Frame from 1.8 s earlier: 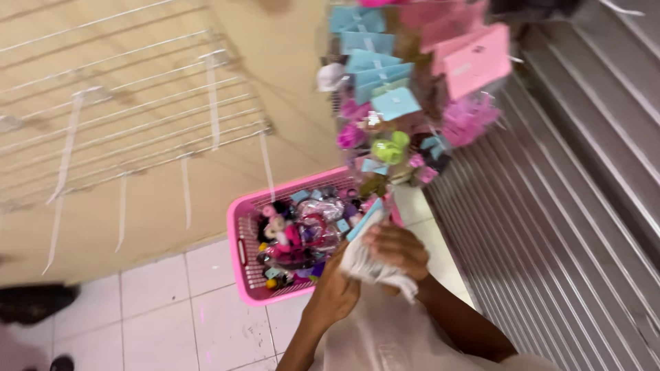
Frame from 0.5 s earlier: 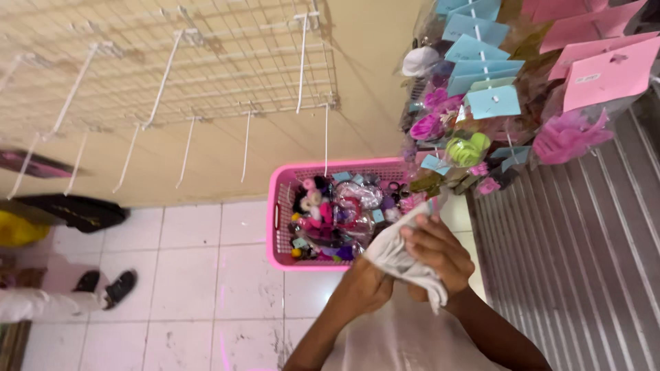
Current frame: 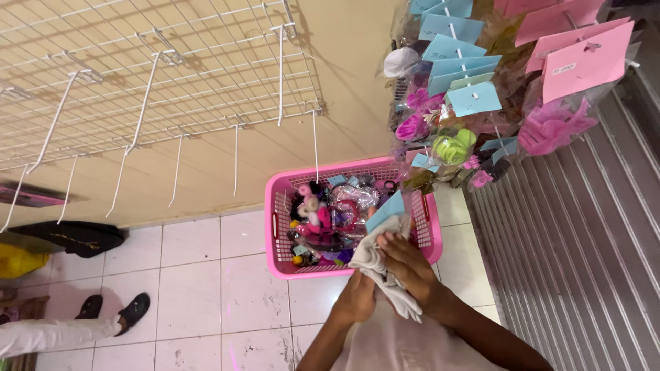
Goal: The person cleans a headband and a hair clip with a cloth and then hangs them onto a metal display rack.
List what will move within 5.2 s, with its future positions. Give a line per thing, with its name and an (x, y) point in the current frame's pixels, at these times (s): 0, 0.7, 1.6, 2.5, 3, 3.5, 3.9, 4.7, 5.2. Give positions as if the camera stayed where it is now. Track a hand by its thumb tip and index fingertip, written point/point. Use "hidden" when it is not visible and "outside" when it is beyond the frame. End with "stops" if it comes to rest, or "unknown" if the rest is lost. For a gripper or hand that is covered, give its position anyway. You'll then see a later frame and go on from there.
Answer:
white cleaning cloth: (379, 263) (386, 250) (410, 243) (402, 257) (419, 225) (394, 252) (426, 238) (368, 272) (404, 249)
bagged thin pearl headband with blue tag: (390, 229) (399, 221) (413, 222) (421, 211) (435, 208) (441, 222) (430, 207) (398, 210) (395, 205)
left hand: (375, 261)/(387, 232) (368, 259)/(383, 230) (393, 263)/(406, 226) (391, 229)/(403, 179) (386, 259)/(429, 214) (406, 253)/(422, 210) (411, 234)/(423, 201) (339, 198)/(394, 185) (324, 182)/(369, 156)
right hand: (382, 271)/(384, 250) (387, 256)/(389, 238) (409, 235)/(412, 218) (395, 248)/(400, 228) (412, 246)/(420, 218) (396, 256)/(408, 234) (400, 246)/(413, 226) (371, 275)/(376, 264) (396, 254)/(406, 243)

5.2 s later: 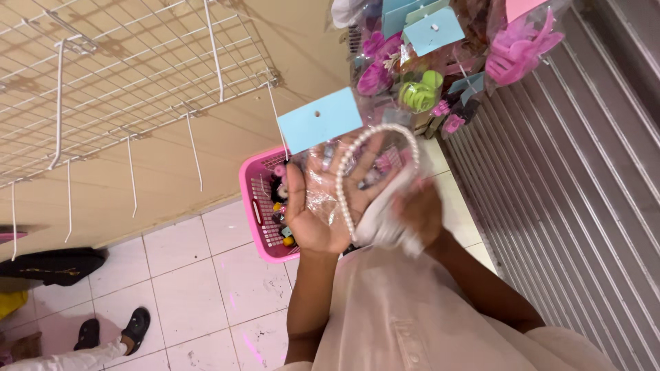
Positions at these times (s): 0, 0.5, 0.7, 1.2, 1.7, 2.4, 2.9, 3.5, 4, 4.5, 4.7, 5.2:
white cleaning cloth: (386, 216) (403, 197) (383, 221) (412, 198) (357, 239) (436, 185) (433, 180) (421, 169) (342, 228) (394, 196) (376, 209) (412, 221)
bagged thin pearl headband with blue tag: (363, 175) (359, 173) (361, 174) (362, 182) (377, 182) (405, 193) (410, 202) (406, 204) (376, 196) (385, 200) (387, 190) (377, 202)
left hand: (285, 166)/(326, 130) (277, 170)/(310, 125) (276, 170)/(314, 129) (281, 177)/(308, 143) (307, 190)/(356, 154) (383, 276)/(409, 188) (418, 228)/(411, 166) (380, 225)/(409, 164) (353, 188)/(393, 161) (359, 178)/(402, 156) (352, 174)/(393, 154) (343, 166)/(366, 150)
right hand: (379, 223)/(386, 210) (382, 208)/(391, 195) (381, 229)/(386, 222) (402, 207)/(406, 198) (373, 231)/(374, 223) (394, 261)/(414, 192) (418, 216)/(408, 156) (407, 208)/(406, 170) (357, 235)/(347, 218) (384, 214)/(391, 187) (370, 224)/(375, 194) (397, 230)/(398, 208)

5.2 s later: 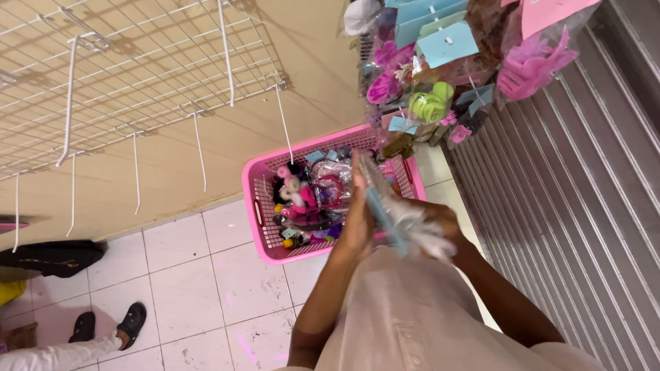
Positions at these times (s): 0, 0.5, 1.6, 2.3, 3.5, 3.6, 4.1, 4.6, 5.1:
white cleaning cloth: (416, 227) (455, 194) (427, 208) (403, 236) (388, 229) (381, 254) (403, 232) (416, 214) (361, 268)
bagged thin pearl headband with blue tag: (382, 206) (400, 222) (419, 197) (421, 205) (389, 182) (377, 184) (375, 196) (372, 188) (383, 188)
left hand: (348, 169)/(372, 153) (365, 229)/(392, 194) (396, 238)/(409, 197) (393, 237)/(414, 204) (387, 205)/(401, 166) (351, 195)/(363, 162) (309, 189)/(344, 140) (295, 169)/(326, 129) (316, 183)/(344, 136)
right hand: (400, 235)/(402, 213) (435, 211)/(423, 186) (420, 212)/(435, 202) (409, 227)/(412, 222) (388, 227)/(399, 210) (381, 250)/(386, 238) (397, 234)/(408, 224) (401, 226)/(422, 216) (376, 260)/(377, 261)

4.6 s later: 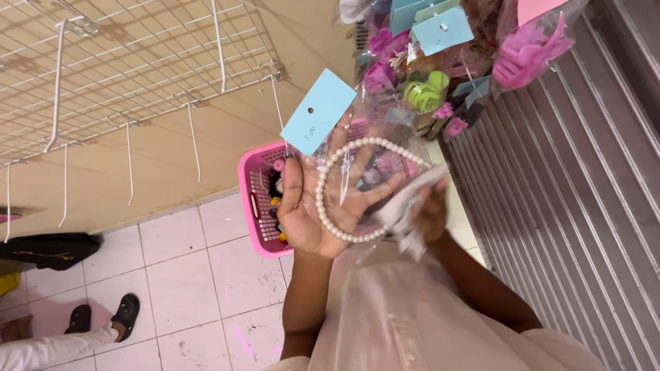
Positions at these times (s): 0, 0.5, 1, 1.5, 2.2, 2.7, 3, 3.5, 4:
white cleaning cloth: (408, 206) (354, 261) (379, 237) (423, 203) (481, 163) (389, 213) (379, 205) (357, 210) (385, 179)
bagged thin pearl headband with blue tag: (363, 180) (374, 180) (373, 193) (363, 202) (386, 203) (378, 210) (369, 213) (365, 190) (371, 205)
left hand: (285, 161)/(316, 120) (306, 175)/(334, 127) (312, 194)/(348, 152) (304, 214)/(329, 168) (345, 213)/(372, 185) (343, 221)/(369, 187) (350, 210)/(366, 185) (316, 224)/(356, 184) (379, 235)/(363, 189)
right hand: (394, 219)/(414, 208) (369, 253)/(370, 254) (388, 227)/(389, 218) (428, 187)/(421, 172) (473, 161)/(469, 146) (387, 222)/(388, 210) (378, 221)/(384, 210) (353, 225)/(346, 198) (381, 200)/(375, 178)

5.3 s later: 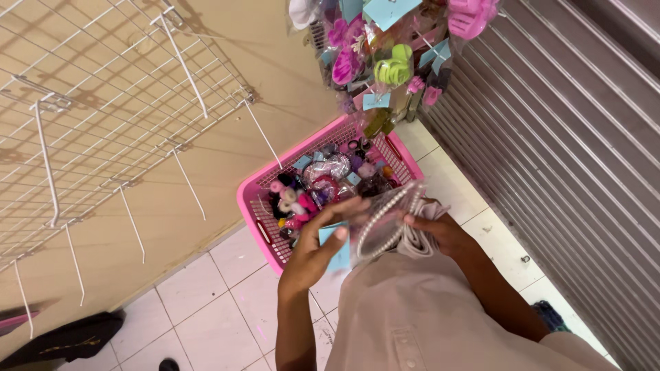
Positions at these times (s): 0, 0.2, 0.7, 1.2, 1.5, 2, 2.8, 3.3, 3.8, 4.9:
white cleaning cloth: (418, 234) (419, 225) (367, 227) (308, 209) (292, 198) (262, 157) (258, 126) (344, 218) (401, 250) (366, 215)
bagged thin pearl headband with blue tag: (379, 225) (383, 202) (332, 197) (202, 164) (180, 142) (123, 91) (156, 57) hidden hidden hidden
left hand: (341, 227)/(359, 197) (343, 212)/(342, 212) (301, 192)/(292, 181) (196, 122)/(168, 107) (189, 103)/(159, 77) (158, 50)/(142, 33) (186, 48)/(176, 18) unknown
right hand: (409, 223)/(399, 208) (412, 206)/(412, 203) (358, 211)/(354, 197) (300, 191)/(294, 187) (286, 181)/(284, 173) (255, 136)/(254, 141) (250, 102)/(249, 103) (339, 203)/(336, 201) (391, 241)/(391, 241) (369, 217)/(365, 211)

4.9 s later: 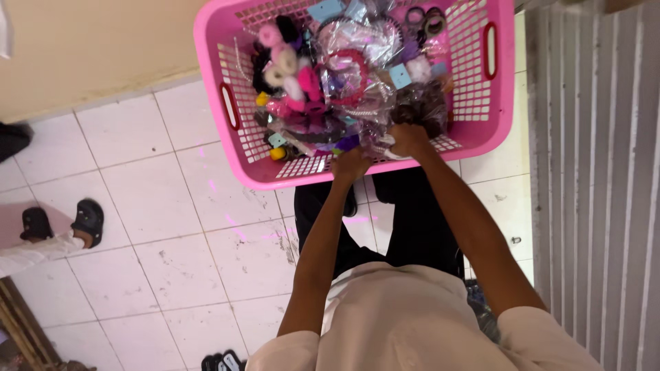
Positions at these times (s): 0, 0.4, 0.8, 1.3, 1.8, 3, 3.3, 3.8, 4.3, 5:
white cleaning cloth: (390, 145) (405, 168) (424, 195) (466, 226) outside outside outside outside outside outside
bagged thick pearl headband with blue tag: (369, 139) (379, 150) (382, 162) (372, 188) (452, 280) outside outside outside outside outside
left hand: (372, 157)/(368, 146) (364, 146)/(366, 164) (374, 170)/(370, 154) (334, 209)/(332, 174) (348, 265)/(352, 243) outside/(525, 307) outside/(643, 316) outside/(618, 340) outside/(655, 357) outside
right hand: (392, 150)/(390, 139) (404, 169)/(398, 153) (424, 174)/(426, 165) (462, 201)/(462, 197) outside outside outside outside outside outside

